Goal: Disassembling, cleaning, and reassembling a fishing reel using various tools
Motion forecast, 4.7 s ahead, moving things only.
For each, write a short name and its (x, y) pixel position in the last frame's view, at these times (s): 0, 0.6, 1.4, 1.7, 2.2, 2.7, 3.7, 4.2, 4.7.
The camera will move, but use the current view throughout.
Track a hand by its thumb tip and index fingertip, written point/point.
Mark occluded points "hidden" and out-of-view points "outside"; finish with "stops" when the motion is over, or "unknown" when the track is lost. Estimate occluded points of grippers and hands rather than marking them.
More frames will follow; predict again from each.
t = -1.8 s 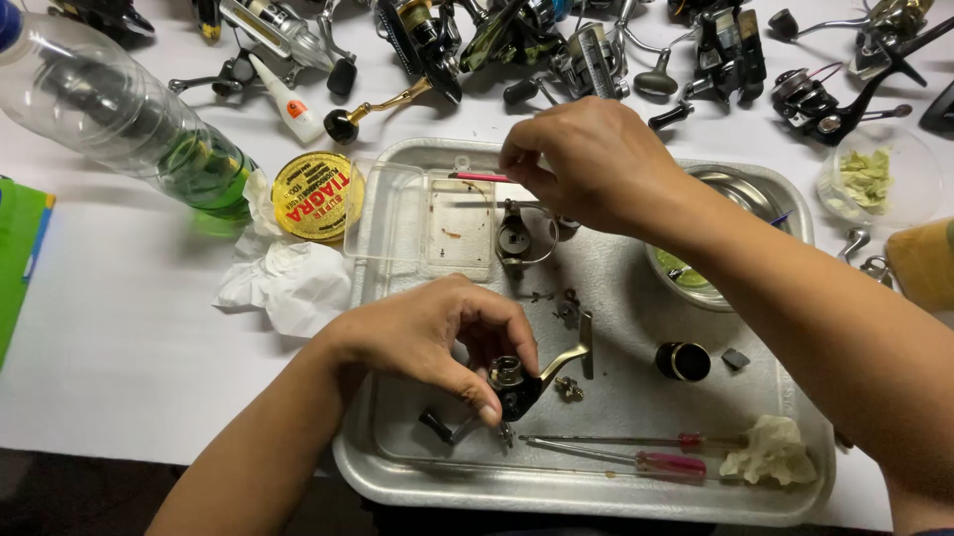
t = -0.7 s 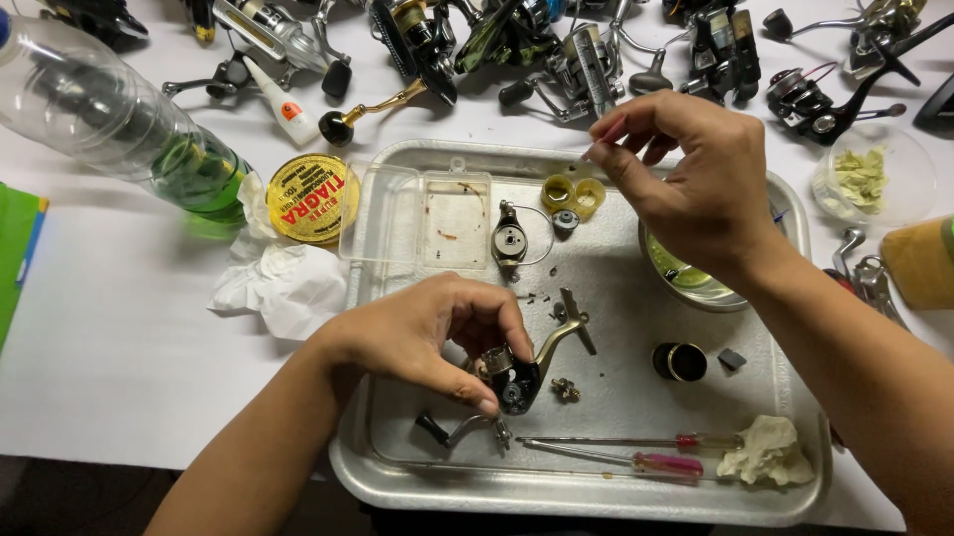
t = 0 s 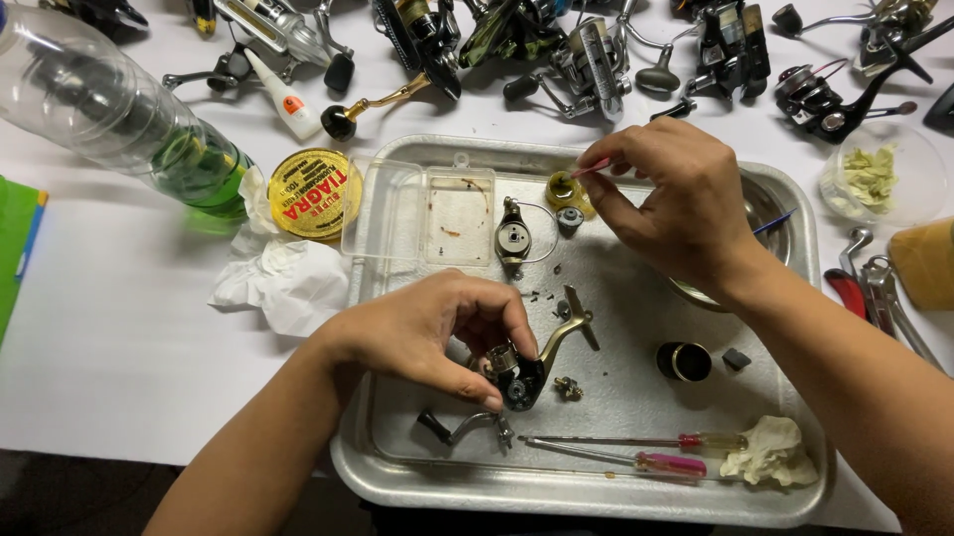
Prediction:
pink-handled paintbrush: (596, 167) (594, 165) (597, 166) (622, 168) (821, 245) (728, 373) (654, 397) (645, 396) (654, 402)
black and gold fishing reel body: (523, 374) (522, 373) (523, 373) (525, 373) (547, 351) (554, 366) stops
left hand: (499, 407)/(526, 360) (498, 407)/(527, 360) (501, 405)/(528, 357) (501, 406)/(528, 357) (532, 395)/(542, 336) (539, 401)/(547, 351) (537, 403)/(543, 351) (535, 408)/(541, 357) (534, 409)/(543, 359)
right hand: (578, 171)/(587, 171) (578, 171)/(583, 170) (584, 170)/(585, 169) (603, 167)/(607, 171) (889, 244)/(865, 254) (740, 378)/(759, 358) (650, 408)/(656, 389) (638, 409)/(648, 391) (656, 412)/(657, 396)

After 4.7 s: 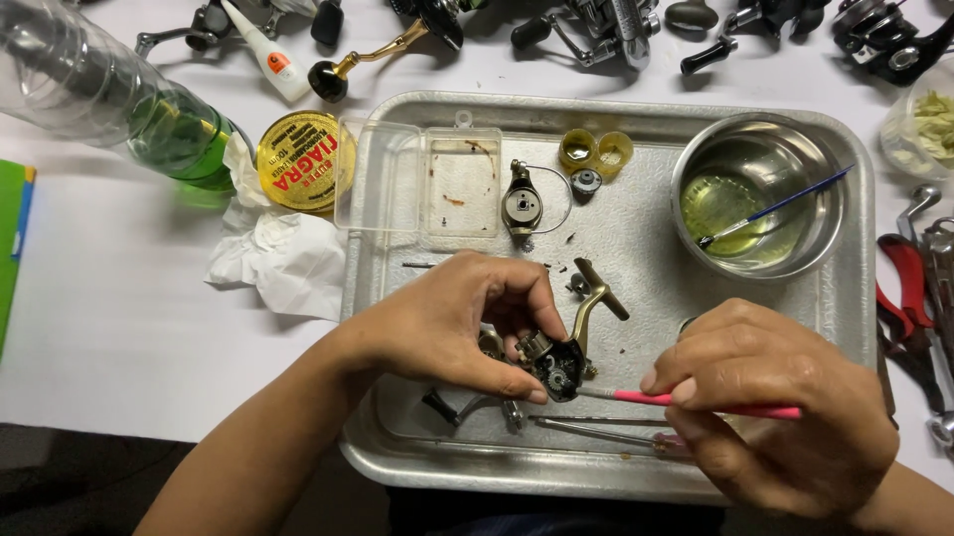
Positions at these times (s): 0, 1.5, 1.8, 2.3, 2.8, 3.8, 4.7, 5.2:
pink-handled paintbrush: (678, 400) (683, 413) (669, 416) (664, 414) (670, 412) (668, 407) (655, 413) (660, 406)
right hand: (680, 410)/(682, 394) (683, 437)/(709, 415) (657, 425)/(682, 415) (654, 419)/(674, 409) (656, 404)/(676, 406) (652, 408)/(678, 401) (637, 415)/(654, 406) (641, 410)/(665, 406)

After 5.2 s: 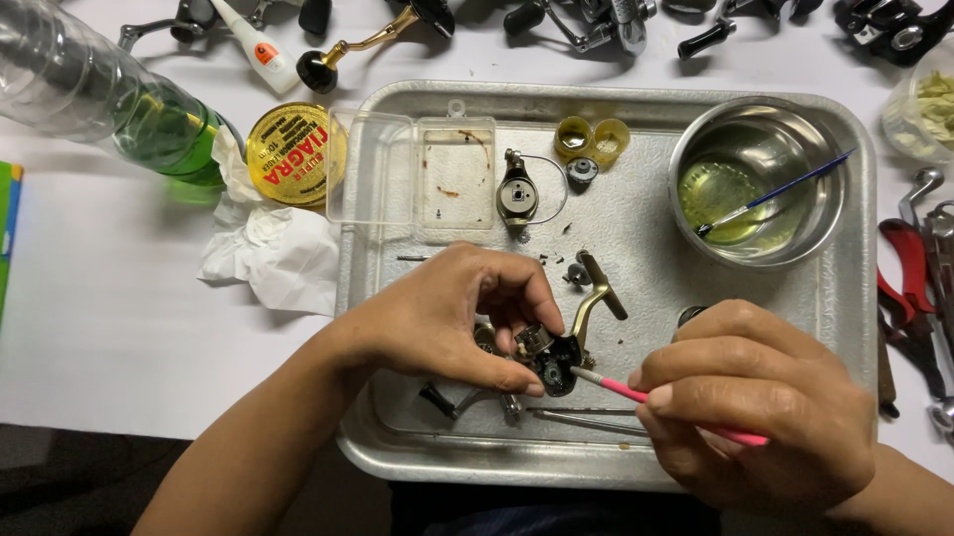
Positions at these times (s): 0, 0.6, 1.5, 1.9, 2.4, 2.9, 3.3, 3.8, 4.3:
pink-handled paintbrush: (659, 402) (709, 400) (516, 90) (508, 110) (508, 120) stops
black and gold fishing reel body: (558, 354) (559, 353) (545, 370) (545, 332) (535, 278) (510, 240) (470, 187) (450, 181) (449, 173)
left hand: (540, 395)/(551, 338) (540, 388)/(552, 335) (521, 407)/(542, 352) (530, 368)/(542, 315) (527, 323)/(520, 258) (507, 292)/(486, 225) (490, 227)/(445, 179) (472, 215)/(427, 176) (471, 211)/(424, 169)
right hand: (640, 406)/(664, 402) (694, 409)/(716, 388) (494, 107)/(483, 67) (500, 116)/(486, 97) (490, 94)/(495, 72) (770, 142)/(714, 154) (560, 300)/(560, 297) (483, 304)/(494, 311) (469, 287)/(464, 286)

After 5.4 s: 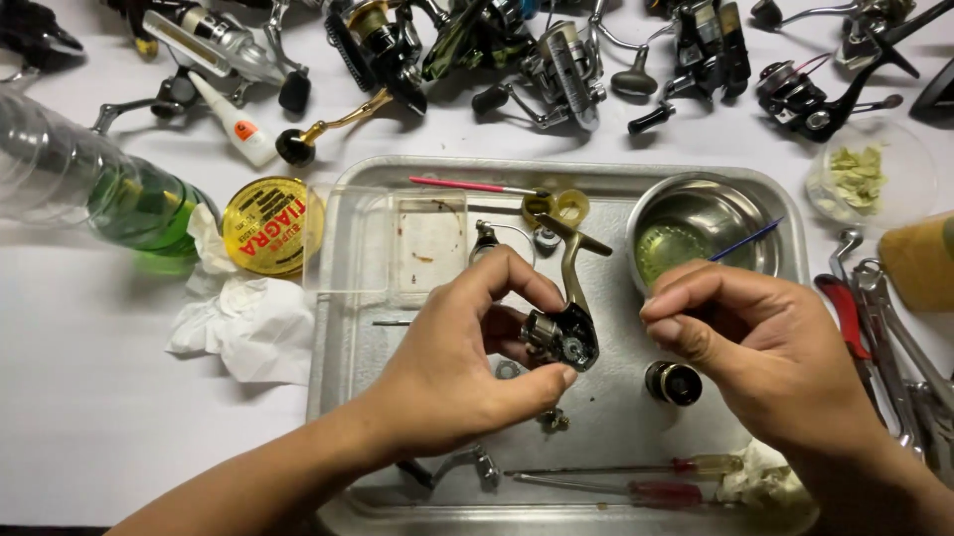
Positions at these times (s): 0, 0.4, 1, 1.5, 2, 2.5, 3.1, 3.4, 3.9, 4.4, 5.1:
black and gold fishing reel body: (566, 328) (596, 338) (580, 366) (569, 352) (566, 348) (565, 346) (553, 323) (554, 325) (555, 325) (559, 328) (561, 330)
tiny metal reel part: (645, 308) (650, 339) (635, 362) (630, 361) (616, 362) (609, 369) (603, 378) (602, 374) (605, 374) (617, 381) (614, 383)
left hand: (569, 372)/(552, 316) (599, 382)/(581, 298) (585, 407)/(581, 308) (584, 383)/(573, 320) (581, 363)/(589, 343) (603, 396)/(603, 350) (593, 389)/(596, 365) (593, 385)/(596, 366) (592, 387)/(595, 369) stops
right hand: (654, 328)/(656, 325) (657, 346)/(653, 335) (649, 370)/(648, 359) (645, 367)/(649, 362) (630, 366)/(638, 360) (624, 372)/(633, 364) (613, 379)/(621, 370) (607, 382)/(622, 370) (795, 337)/(754, 330) outside (853, 419)/(866, 398)

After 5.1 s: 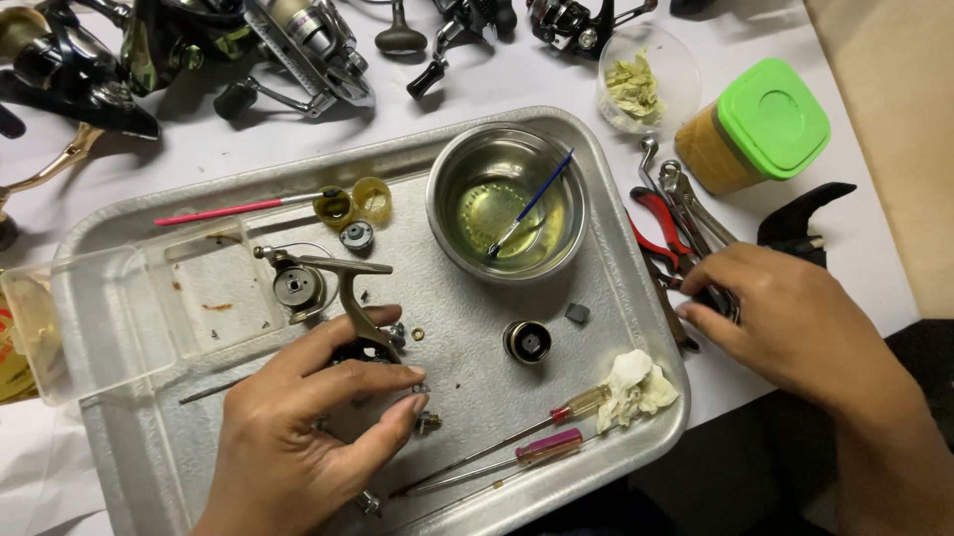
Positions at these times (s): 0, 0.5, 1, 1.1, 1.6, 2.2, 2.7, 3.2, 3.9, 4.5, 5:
black-handled needle-nose pliers: (674, 278) (674, 278) (674, 278) (674, 278) (674, 278) (674, 278) (674, 278) (688, 282) (753, 265) (837, 267) (611, 368)
right hand: (687, 314)/(693, 291) (749, 275)/(737, 259) (717, 261)/(710, 249) (738, 264)/(735, 253) (760, 263)/(757, 249) (653, 255)/(659, 244) (687, 329)/(682, 303) (692, 333)/(702, 320) (768, 304)/(736, 279) (874, 270)/(852, 326) (618, 402)/(628, 376)

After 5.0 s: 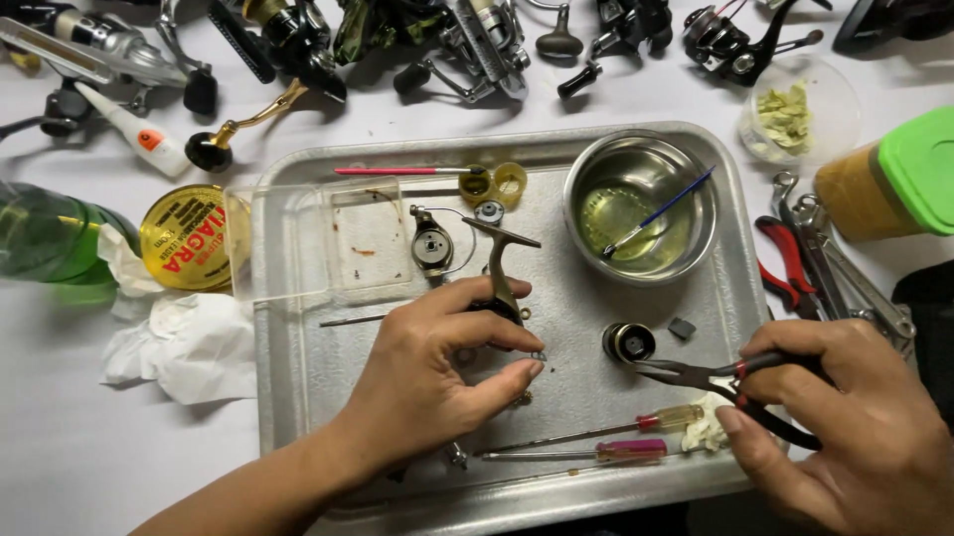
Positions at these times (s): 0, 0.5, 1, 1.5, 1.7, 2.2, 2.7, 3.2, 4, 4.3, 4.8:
black and gold fishing reel body: (496, 305) (497, 307) (499, 309) (501, 310) (500, 311) (506, 318) (510, 323) (512, 326) (514, 332) stops
tiny metal reel part: (540, 356) (538, 358) (538, 359) (538, 360) (538, 361) (540, 369) (549, 375) (555, 379) (558, 376) (551, 371) (558, 377)
black-handled needle-nose pliers: (726, 380) (640, 367) (629, 377) (620, 376) (619, 376) (618, 376) (652, 345) (582, 313) (602, 306) (688, 357) (653, 398)
left hand: (534, 364)/(536, 349) (534, 366)/(532, 351) (534, 368)/(534, 353) (535, 369)/(535, 354) (536, 367)/(534, 352) (537, 374)/(535, 365) (547, 381)/(544, 372) (549, 383)/(549, 374) (551, 384)/(559, 363) (548, 381)/(553, 361) (556, 387)/(560, 369)
right hand: (729, 414)/(741, 391) (648, 392)/(678, 379) (642, 399)/(672, 390) (632, 399)/(664, 388) (629, 398)/(664, 391) (632, 403)/(664, 389) (643, 372)/(624, 356) (557, 378)/(567, 351) (572, 373)/(576, 335) (706, 377)/(676, 334) (658, 421)/(670, 371)

